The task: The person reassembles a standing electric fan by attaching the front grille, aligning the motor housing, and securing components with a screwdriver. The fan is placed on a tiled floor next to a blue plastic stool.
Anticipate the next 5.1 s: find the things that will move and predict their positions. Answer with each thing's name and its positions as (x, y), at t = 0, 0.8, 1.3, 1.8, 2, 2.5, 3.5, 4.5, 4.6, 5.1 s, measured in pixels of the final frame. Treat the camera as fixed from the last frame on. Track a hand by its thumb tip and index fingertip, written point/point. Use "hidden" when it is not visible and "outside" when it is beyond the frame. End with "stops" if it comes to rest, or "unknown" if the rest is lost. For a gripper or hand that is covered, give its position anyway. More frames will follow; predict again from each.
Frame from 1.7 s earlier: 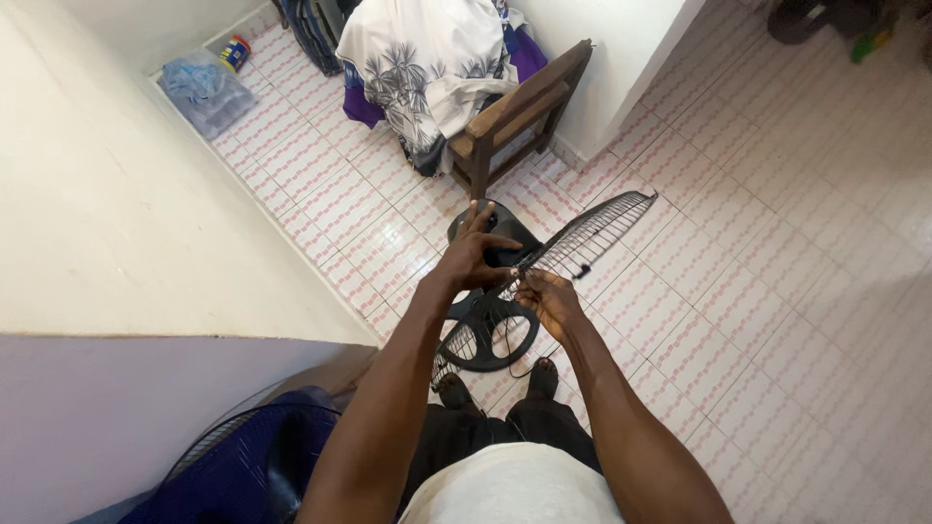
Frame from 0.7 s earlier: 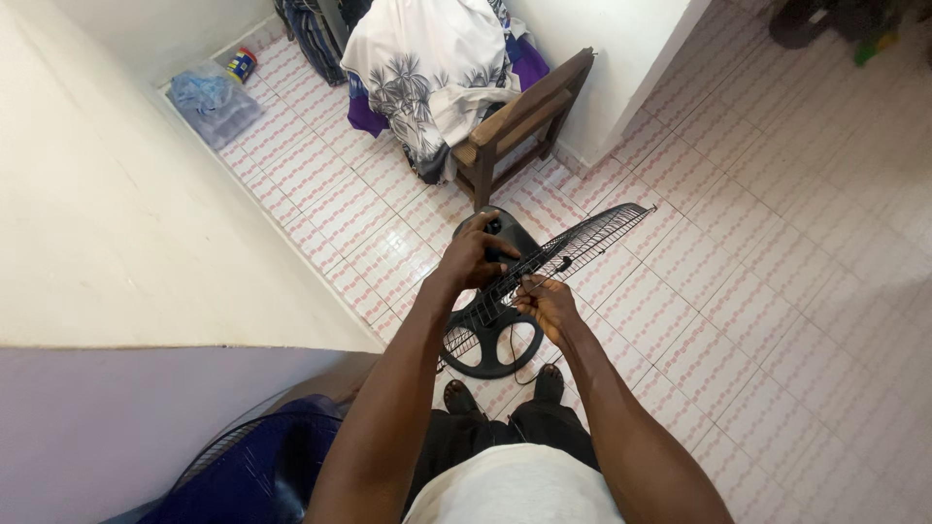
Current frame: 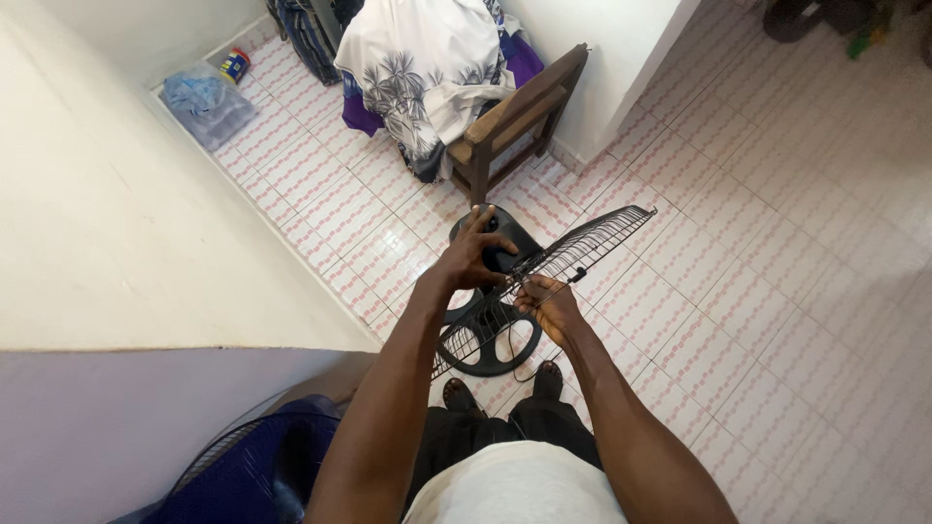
black wire rear fan grille: (524, 278) (549, 295) (558, 304) (565, 297) (570, 297) (592, 327) (634, 424) (631, 401) (615, 388) (543, 307)
left hand: (503, 287)/(512, 254) (507, 279)/(511, 252) (517, 262)/(519, 236) (509, 265)/(516, 233) (513, 269)/(518, 239) (479, 328)/(466, 327) (543, 502)/(505, 489) (540, 466)/(540, 455) (513, 472)/(500, 460) (395, 372)/(384, 358)
right hand: (526, 279)/(521, 285) (551, 286)/(546, 290) (555, 292)/(548, 296) (559, 284)/(552, 290) (562, 287)/(556, 291) (582, 313)/(572, 315) (628, 412)/(624, 412) (625, 395)/(613, 394) (612, 381)/(602, 384) (550, 301)/(546, 306)

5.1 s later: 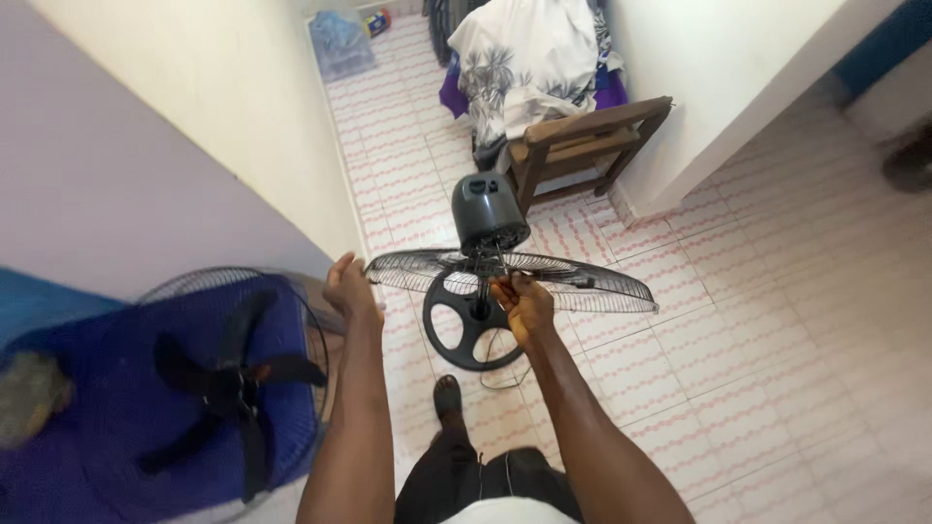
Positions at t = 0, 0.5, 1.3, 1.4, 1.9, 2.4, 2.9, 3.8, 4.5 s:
black wire rear fan grille: (508, 277) (507, 249) (506, 238) (507, 237) (505, 235) (504, 234) (501, 226) stops
left hand: (359, 268)/(357, 255) (408, 207)/(412, 194) (482, 210)/(485, 197) (485, 211)/(488, 193) (481, 215)/(488, 201) (481, 210)/(489, 205) (480, 206)/(491, 187) (465, 202)/(488, 177) (464, 199)/(483, 178)
right hand: (516, 274)/(511, 277) (509, 248)/(506, 257) (499, 247)/(494, 249) (499, 247)/(492, 248) (499, 242)/(492, 244) (500, 240)/(494, 243) stops

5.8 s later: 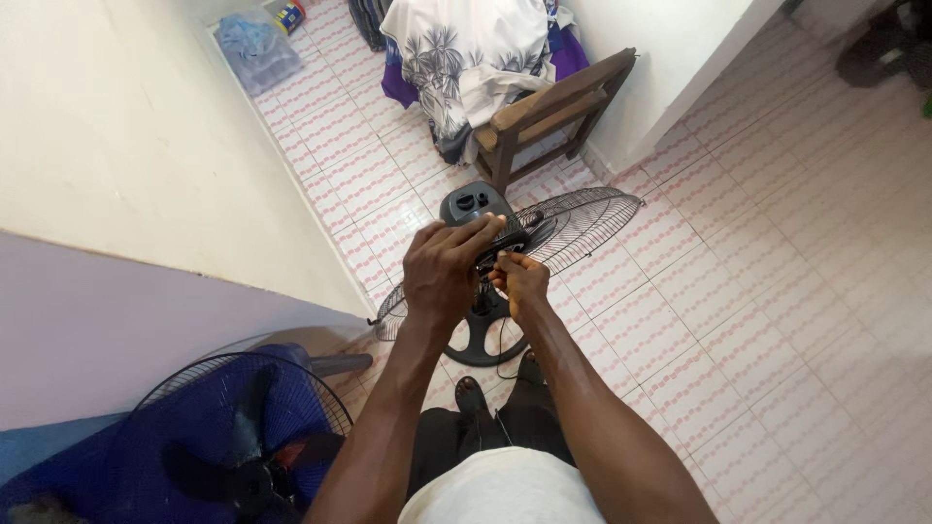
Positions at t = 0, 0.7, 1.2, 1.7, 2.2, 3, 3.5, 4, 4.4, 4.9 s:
black wire rear fan grille: (505, 252) (506, 250) (506, 255) (515, 260) (523, 278) (535, 269) (516, 266) stops
left hand: (472, 247)/(498, 219) (475, 241)/(499, 216) (483, 247)/(504, 227) (477, 249)/(493, 224) (487, 248)/(487, 228) (533, 286)/(523, 281) (513, 271)/(506, 274) (492, 320)/(485, 331) (430, 335)/(419, 315) (422, 342)/(423, 315)
right hand: (500, 252)/(498, 257) (500, 250)/(495, 263) (504, 255)/(494, 268) (517, 259)/(511, 267) (517, 267)/(508, 281) (529, 271)/(522, 278) (516, 257)/(510, 255) (518, 254)/(513, 248) stops

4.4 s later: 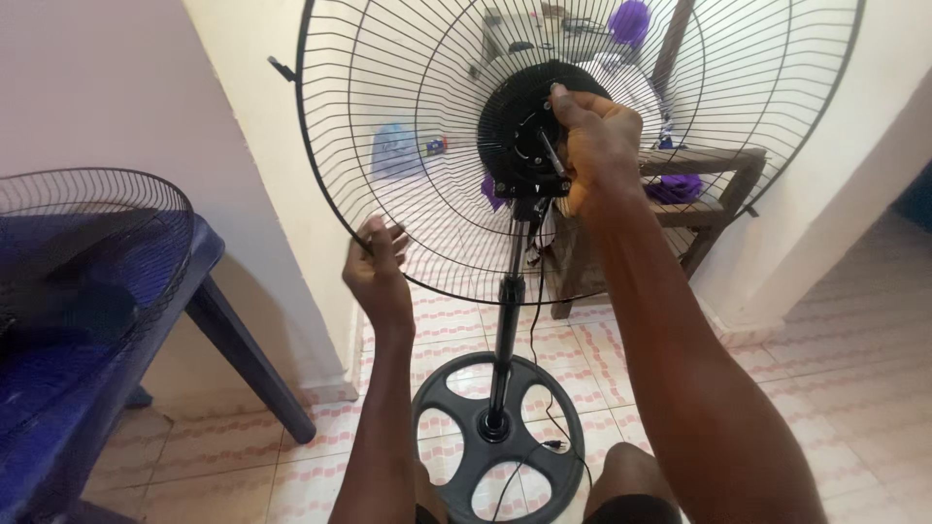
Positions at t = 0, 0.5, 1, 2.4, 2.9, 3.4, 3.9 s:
left hand: (370, 222)/(376, 217) (349, 210)/(378, 207) (344, 200)/(374, 198) (338, 195)/(369, 198) (339, 194)/(369, 197) (341, 191)/(370, 196) (339, 181)/(369, 189)

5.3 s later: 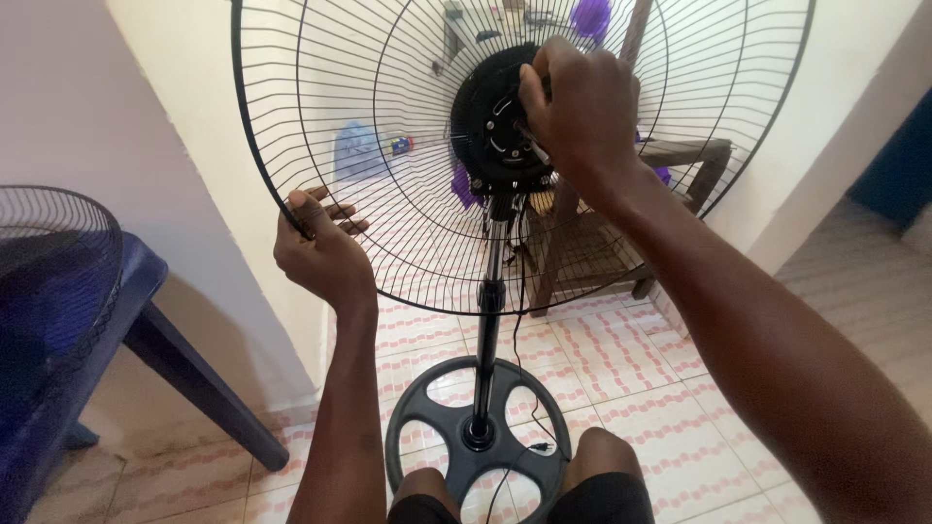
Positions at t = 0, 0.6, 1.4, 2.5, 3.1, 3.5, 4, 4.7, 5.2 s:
left hand: (294, 189)/(330, 193) (297, 186)/(328, 194) (294, 190)/(329, 197) (293, 184)/(325, 193) (291, 179)/(325, 190) (285, 171)/(313, 184) (283, 171)/(309, 184) (287, 180)/(308, 188) (281, 185)/(304, 194)
right hand: (523, 68)/(540, 82) (521, 71)/(545, 89) (537, 71)/(561, 66) (539, 81)/(567, 83) (523, 76)/(532, 82) (523, 85)/(534, 89) (525, 84)/(528, 87) (525, 83)/(534, 86) (556, 77)/(565, 91)

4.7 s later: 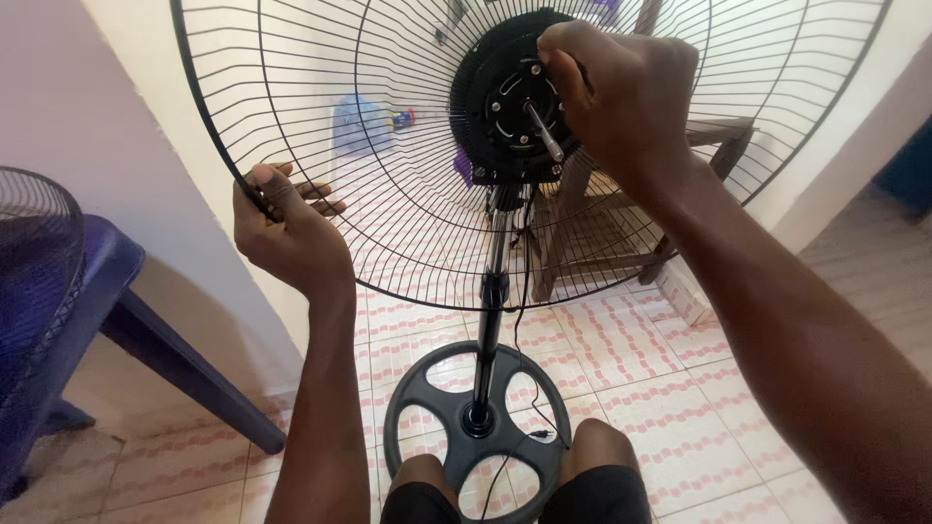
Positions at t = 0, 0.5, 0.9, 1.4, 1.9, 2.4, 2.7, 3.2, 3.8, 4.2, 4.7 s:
black wire rear fan grille: (526, 93) (525, 93) (523, 111) (522, 112) (524, 105) stops
small metal screws: hidden hidden hidden (536, 403) (535, 394) (536, 252) (527, 199) (524, 176) (518, 171) stops
left hand: (260, 166)/(289, 172) (253, 171)/(284, 180) (243, 188)/(279, 199) (258, 208)/(291, 217) (254, 201)/(290, 210) (244, 194)/(284, 202) (246, 190)/(286, 198) (254, 190)/(289, 198) stops
right hand: (540, 50)/(551, 54) (577, 43)/(587, 60) (567, 295)/(550, 313) (532, 388)/(524, 374) (537, 366)/(523, 365) (543, 262)/(531, 258) (535, 207)/(534, 195) (524, 185)/(528, 176) (518, 178)/(525, 172) (518, 177)/(526, 170) (509, 182)/(524, 168)

